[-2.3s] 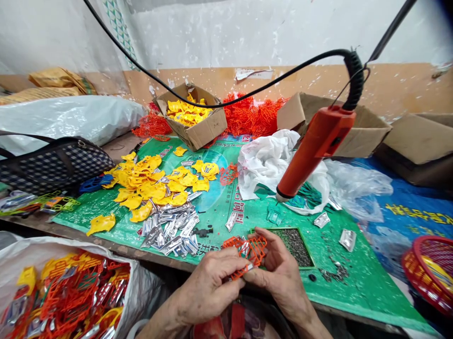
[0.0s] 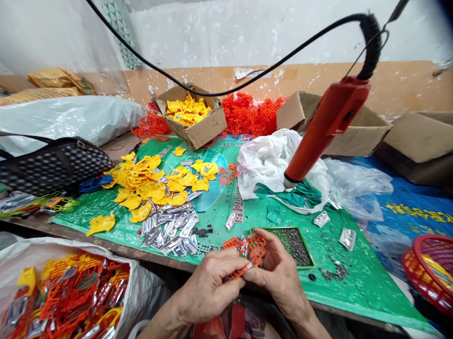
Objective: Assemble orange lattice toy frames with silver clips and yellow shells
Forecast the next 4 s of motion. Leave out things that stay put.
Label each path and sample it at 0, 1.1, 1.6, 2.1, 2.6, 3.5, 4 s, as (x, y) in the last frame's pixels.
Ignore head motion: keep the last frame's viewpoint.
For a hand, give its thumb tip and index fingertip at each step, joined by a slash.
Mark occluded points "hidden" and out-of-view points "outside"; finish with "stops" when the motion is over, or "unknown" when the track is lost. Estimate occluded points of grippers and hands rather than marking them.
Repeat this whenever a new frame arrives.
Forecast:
left hand: (244, 279)/(242, 295) (244, 274)/(243, 287) (245, 272)/(243, 285) (245, 276)/(246, 291) stops

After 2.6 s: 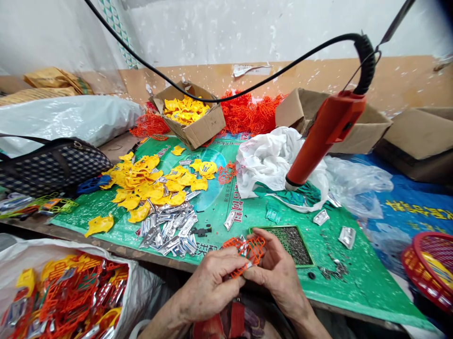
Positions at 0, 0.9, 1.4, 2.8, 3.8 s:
orange lattice toy frame with silver clips: (245, 252) (245, 252) (246, 252) (232, 277) (237, 272)
red electric screwdriver: (324, 139) (324, 139) (324, 139) (323, 169) (337, 208)
left hand: (244, 278)/(244, 292) (244, 276)/(244, 291) (243, 276)/(245, 290) (239, 273)/(246, 261) (249, 269)/(254, 259)
right hand: (244, 271)/(254, 232) (245, 272)/(254, 232) (245, 270)/(254, 232) (280, 192)/(285, 174) (290, 217)/(300, 215)

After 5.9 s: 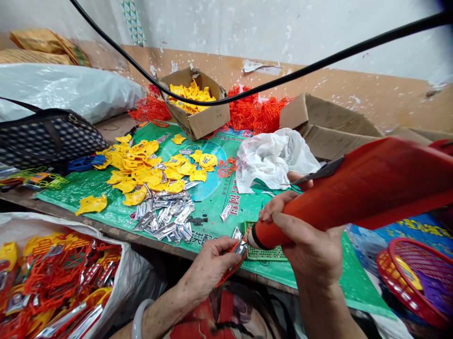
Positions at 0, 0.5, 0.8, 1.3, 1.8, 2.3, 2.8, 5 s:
red electric screwdriver: (354, 196) (352, 208) (362, 212) (352, 215) (341, 216) (332, 214) (376, 206) (351, 220)
right hand: (272, 213)/(280, 211) (263, 225)/(268, 213) (267, 227)/(271, 219) (300, 215)/(312, 216) (294, 216)/(304, 218) (292, 217)/(301, 217) (305, 222)/(325, 184) (264, 235)/(274, 217)

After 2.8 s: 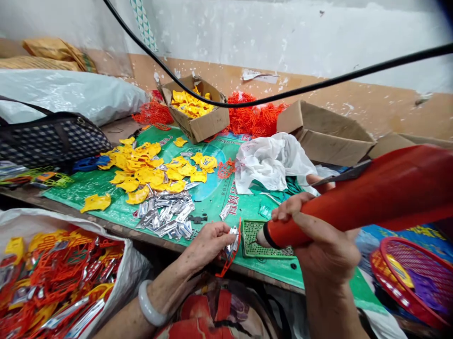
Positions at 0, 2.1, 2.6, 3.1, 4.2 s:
orange lattice toy frame with silver clips: (231, 248) (234, 252) (232, 262) (206, 249) (197, 238)
red electric screwdriver: (357, 200) (336, 214) (331, 220) (319, 168) (304, 165)
left hand: (240, 236)/(236, 242) (241, 237)/(238, 243) (226, 241)/(233, 240) (196, 238)/(206, 225) (195, 227)/(201, 216)
right hand: (294, 213)/(312, 180) (258, 226)/(268, 210) (270, 230)/(278, 220) (267, 200)/(318, 180) (202, 193)/(201, 192)

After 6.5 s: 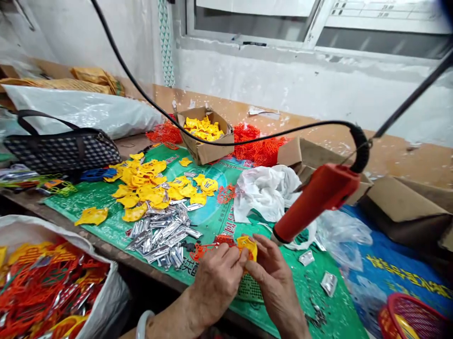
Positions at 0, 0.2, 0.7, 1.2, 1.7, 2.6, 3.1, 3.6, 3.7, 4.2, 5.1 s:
orange lattice toy frame with silver clips: (214, 247) (219, 251) (225, 248) (221, 251) (216, 251) (215, 297) (216, 312) (211, 319) (211, 320) (217, 330) outside
red electric screwdriver: (315, 202) (315, 202) (315, 202) (315, 202) (315, 202) (315, 202) (315, 202) (315, 202) (315, 202) (315, 202) (314, 232)
yellow plastic shell: (247, 248) (251, 258) (257, 257) (252, 257) (250, 256) (228, 257) (235, 273) (233, 279) (234, 280) (238, 284) (229, 299)
left hand: (243, 259)/(248, 254) (235, 272)/(253, 256) (236, 269)/(256, 252) (238, 271)/(253, 254) (235, 269)/(249, 252) (235, 267)/(236, 277) (233, 264)/(234, 271) (235, 268)/(233, 276) (236, 277)/(235, 284) (241, 293)/(242, 301) (234, 303)/(235, 311)
right hand: (247, 262)/(255, 235) (253, 276)/(258, 236) (263, 281)/(261, 240) (256, 281)/(260, 247) (248, 273)/(259, 243) (234, 252)/(225, 239) (238, 261)/(227, 252) (237, 271)/(229, 265) (237, 273)/(229, 264) (317, 250)/(326, 233) (279, 236)/(284, 226)

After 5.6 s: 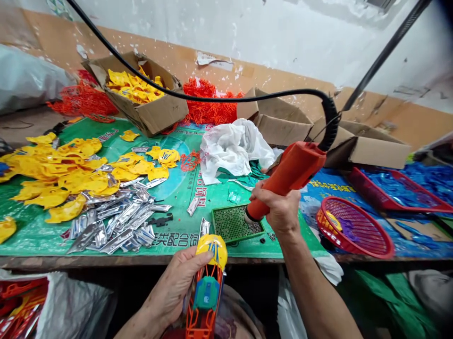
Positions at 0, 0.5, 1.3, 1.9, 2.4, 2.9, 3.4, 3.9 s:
orange lattice toy frame with silver clips: (205, 297) (206, 297) (207, 305) (205, 310) stops
red electric screwdriver: (287, 179) (285, 180) (307, 179) (293, 203) (289, 206) (286, 211) (302, 205) (283, 196)
left hand: (217, 253)/(220, 256) (216, 251)/(220, 256) (218, 257)/(222, 260) (215, 258)/(220, 264) (215, 257)/(221, 262) (214, 260)/(219, 264) stops
right hand: (254, 190)/(258, 190) (252, 192)/(256, 193) (260, 193)/(267, 190) (240, 220)/(253, 185) (236, 222)/(248, 185) (224, 234)/(229, 224) (243, 223)/(253, 194) (243, 208)/(254, 202)

